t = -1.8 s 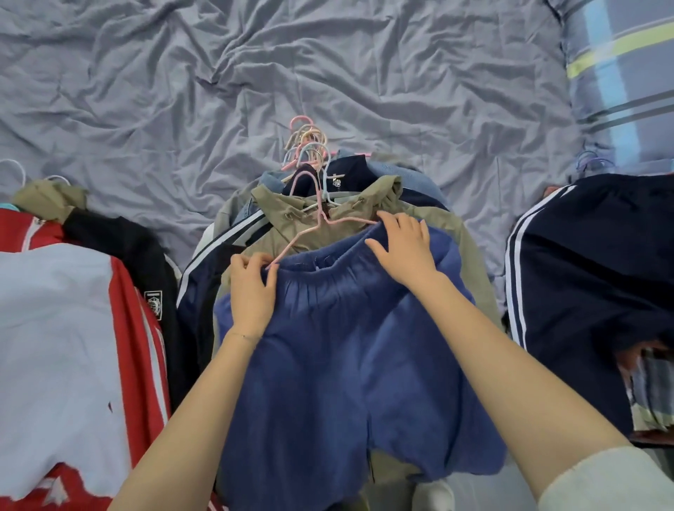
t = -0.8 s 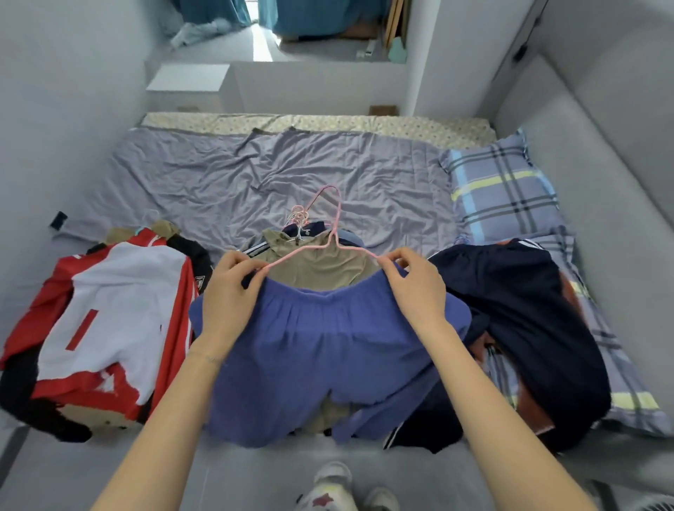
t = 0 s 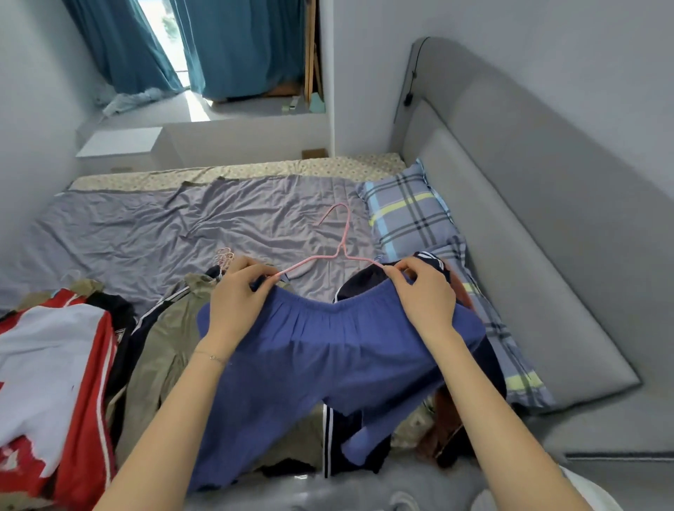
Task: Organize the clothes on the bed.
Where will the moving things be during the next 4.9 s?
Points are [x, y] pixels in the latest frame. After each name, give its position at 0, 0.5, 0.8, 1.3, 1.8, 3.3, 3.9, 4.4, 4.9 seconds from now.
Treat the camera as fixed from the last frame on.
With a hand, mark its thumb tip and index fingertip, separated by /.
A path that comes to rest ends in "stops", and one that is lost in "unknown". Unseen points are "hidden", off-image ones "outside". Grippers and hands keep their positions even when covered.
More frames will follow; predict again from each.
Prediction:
blue shorts on pink hanger: [332, 363] [424, 349] [419, 339] [410, 363] [407, 360] [420, 336] stops
olive zip jacket on hanger: [174, 358] [174, 358] [174, 358] [174, 358] [174, 358] [174, 358] [174, 358] [247, 378] [225, 366]
left hand: [276, 276]/[277, 275] [382, 262]/[383, 263] [373, 255]/[376, 257] [366, 268]/[366, 271] [358, 272]/[360, 265] [169, 344]/[163, 324] [180, 294]/[177, 285] [191, 297]/[190, 301] [153, 296]/[153, 302]
right hand: [389, 265]/[393, 278] [491, 233]/[494, 242] [456, 225]/[458, 234] [421, 251]/[421, 256] [402, 262]/[401, 255] [233, 324]/[234, 301] [222, 287]/[229, 273] [230, 292]/[244, 277] [208, 286]/[224, 297]

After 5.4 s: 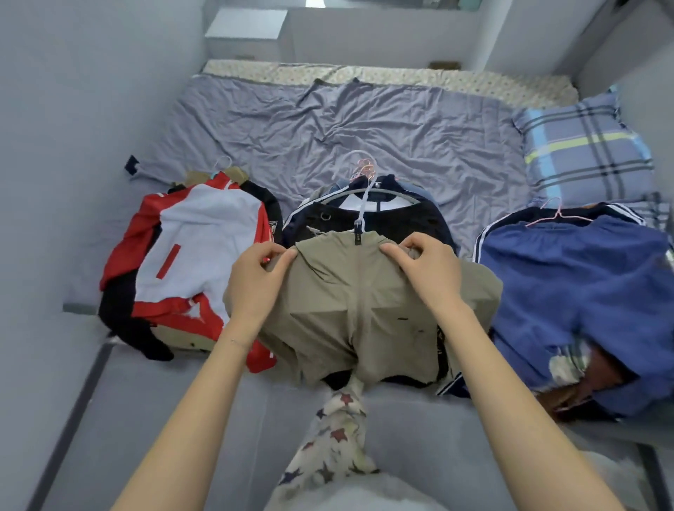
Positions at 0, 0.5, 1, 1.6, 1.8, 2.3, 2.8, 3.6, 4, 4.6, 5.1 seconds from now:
olive zip jacket on hanger: [358, 311] [305, 364] [141, 344] [83, 246] [126, 230] [190, 249] [204, 261] [195, 257] stops
left hand: [293, 247]/[291, 255] [194, 287]/[193, 302] outside/[3, 273] outside [27, 135]/[31, 142] [141, 157]/[143, 165] [169, 181]/[169, 174] [197, 170]/[199, 156] [273, 197]/[269, 181] [324, 190]/[321, 177] [349, 195]/[346, 188]
right hand: [383, 243]/[399, 258] [329, 292]/[354, 308] [104, 269]/[139, 285] [39, 153]/[63, 169] [99, 135]/[118, 149] [190, 159]/[195, 166] [208, 181]/[214, 176] [239, 175]/[254, 160] [319, 196]/[331, 177] [373, 192]/[381, 179] [386, 196]/[391, 184]

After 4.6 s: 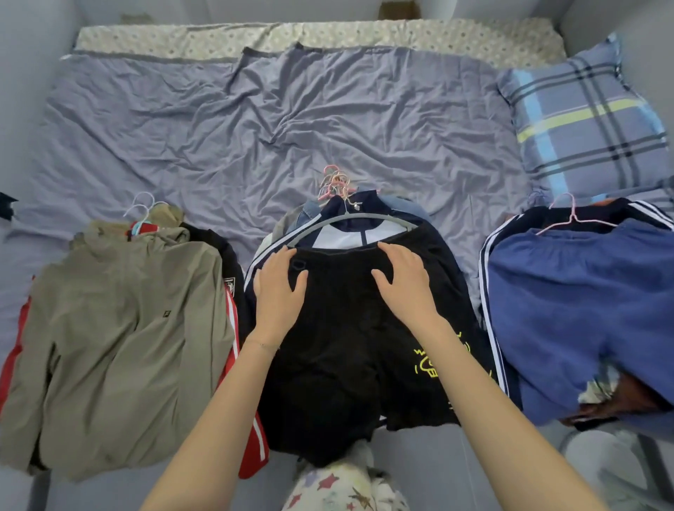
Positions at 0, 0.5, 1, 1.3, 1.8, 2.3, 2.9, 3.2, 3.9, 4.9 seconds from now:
black shorts with yellow print on hanger: [363, 337] [363, 337] [369, 339] [373, 348] [398, 403] [504, 508] outside outside [566, 327] [582, 303]
left hand: [304, 269]/[295, 247] [327, 232]/[322, 221] [325, 233]/[323, 235] [333, 247]/[331, 245] [369, 349]/[366, 347] outside/[560, 498] outside outside [573, 210]/[570, 213] outside
right hand: [376, 267]/[382, 241] [376, 228]/[379, 208] [374, 217]/[377, 222] [388, 225]/[399, 236] [471, 327]/[481, 341] outside outside outside [647, 197]/[646, 207] outside

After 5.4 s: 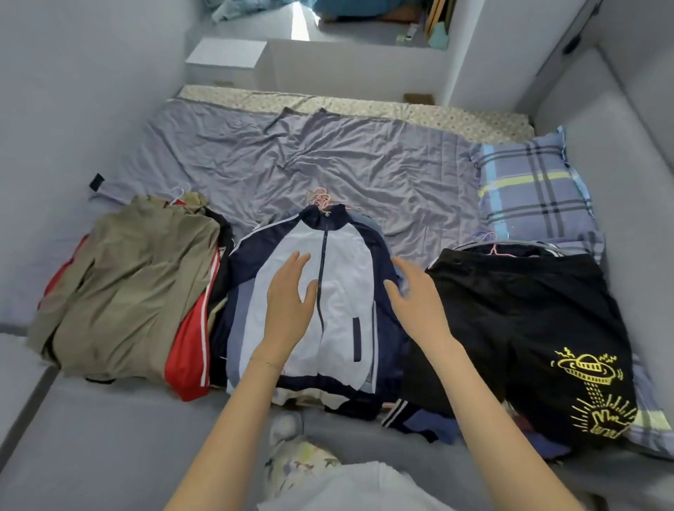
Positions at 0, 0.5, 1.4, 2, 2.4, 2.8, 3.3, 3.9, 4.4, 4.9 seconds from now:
white and navy track jacket on hanger: [321, 306] [321, 306] [323, 299] [306, 301] [264, 309] [222, 354] [101, 400] outside [72, 271] [152, 280]
left hand: [314, 279]/[308, 255] [260, 230]/[260, 213] [293, 222]/[290, 224] [261, 230]/[261, 235] [205, 234]/[204, 238] [124, 264]/[131, 266] outside outside [7, 190]/[13, 195] [118, 202]/[116, 207]
right hand: [388, 279]/[392, 254] [320, 232]/[327, 216] [332, 227]/[342, 219] [313, 227]/[324, 236] [281, 235]/[298, 252] [240, 260]/[269, 283] [64, 287]/[116, 309] outside [60, 184]/[73, 195] [159, 201]/[163, 203]

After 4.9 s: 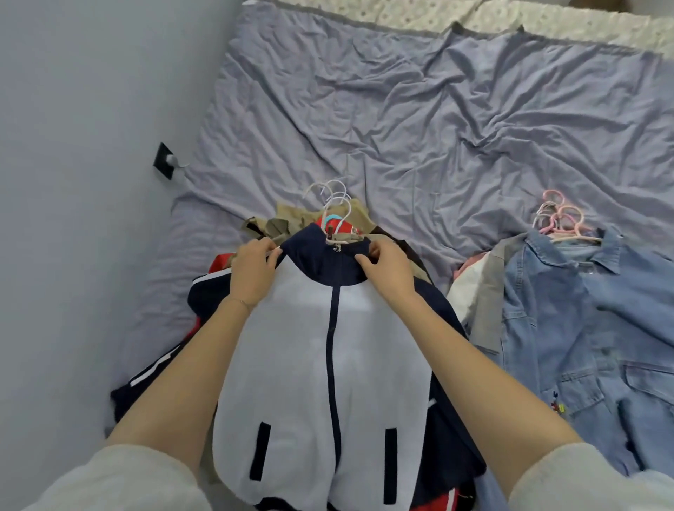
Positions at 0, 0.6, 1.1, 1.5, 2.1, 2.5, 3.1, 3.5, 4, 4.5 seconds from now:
white and navy track jacket on hanger: [332, 369] [318, 379] stops
denim jacket on hanger: [595, 348] [595, 348] [595, 348] [595, 348] [595, 348] [595, 348] [580, 365] [645, 410] outside outside
left hand: [276, 250]/[272, 259] [275, 279]/[278, 254] [334, 423]/[332, 374] [480, 486]/[471, 426] outside/[659, 334] [603, 291]/[574, 268] [542, 258]/[525, 252] [610, 309]/[595, 309] outside unknown
right hand: [360, 256]/[368, 260] [370, 287]/[374, 263] [445, 485]/[460, 431] outside/[641, 493] outside outside [614, 255]/[621, 244] outside outside unknown

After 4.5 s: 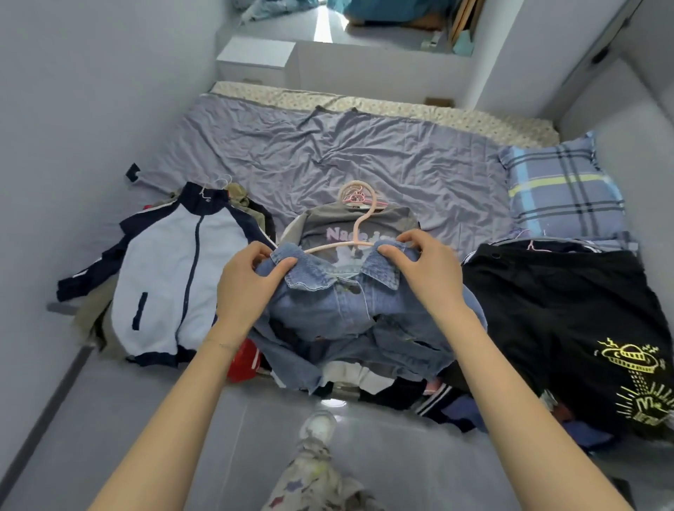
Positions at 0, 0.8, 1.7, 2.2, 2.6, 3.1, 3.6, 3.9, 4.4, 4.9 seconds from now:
denim jacket on hanger: [363, 316] [107, 353] [147, 257] [192, 268] [188, 272] stops
left hand: [293, 257]/[273, 267] outside [81, 178]/[71, 183] [156, 197]/[150, 197] [162, 203]/[160, 194] [176, 187]/[179, 174] [285, 206]/[283, 194] [319, 204]/[313, 193] [330, 213]/[327, 204] [329, 205]/[327, 208]
right hand: [382, 244]/[396, 244] [77, 245]/[116, 249] [137, 169]/[151, 168] [201, 192]/[206, 188] [194, 202]/[202, 191] [215, 195]/[227, 181] [326, 206]/[334, 191] [363, 209]/[370, 195] [361, 216]/[367, 205] [363, 209]/[369, 199]

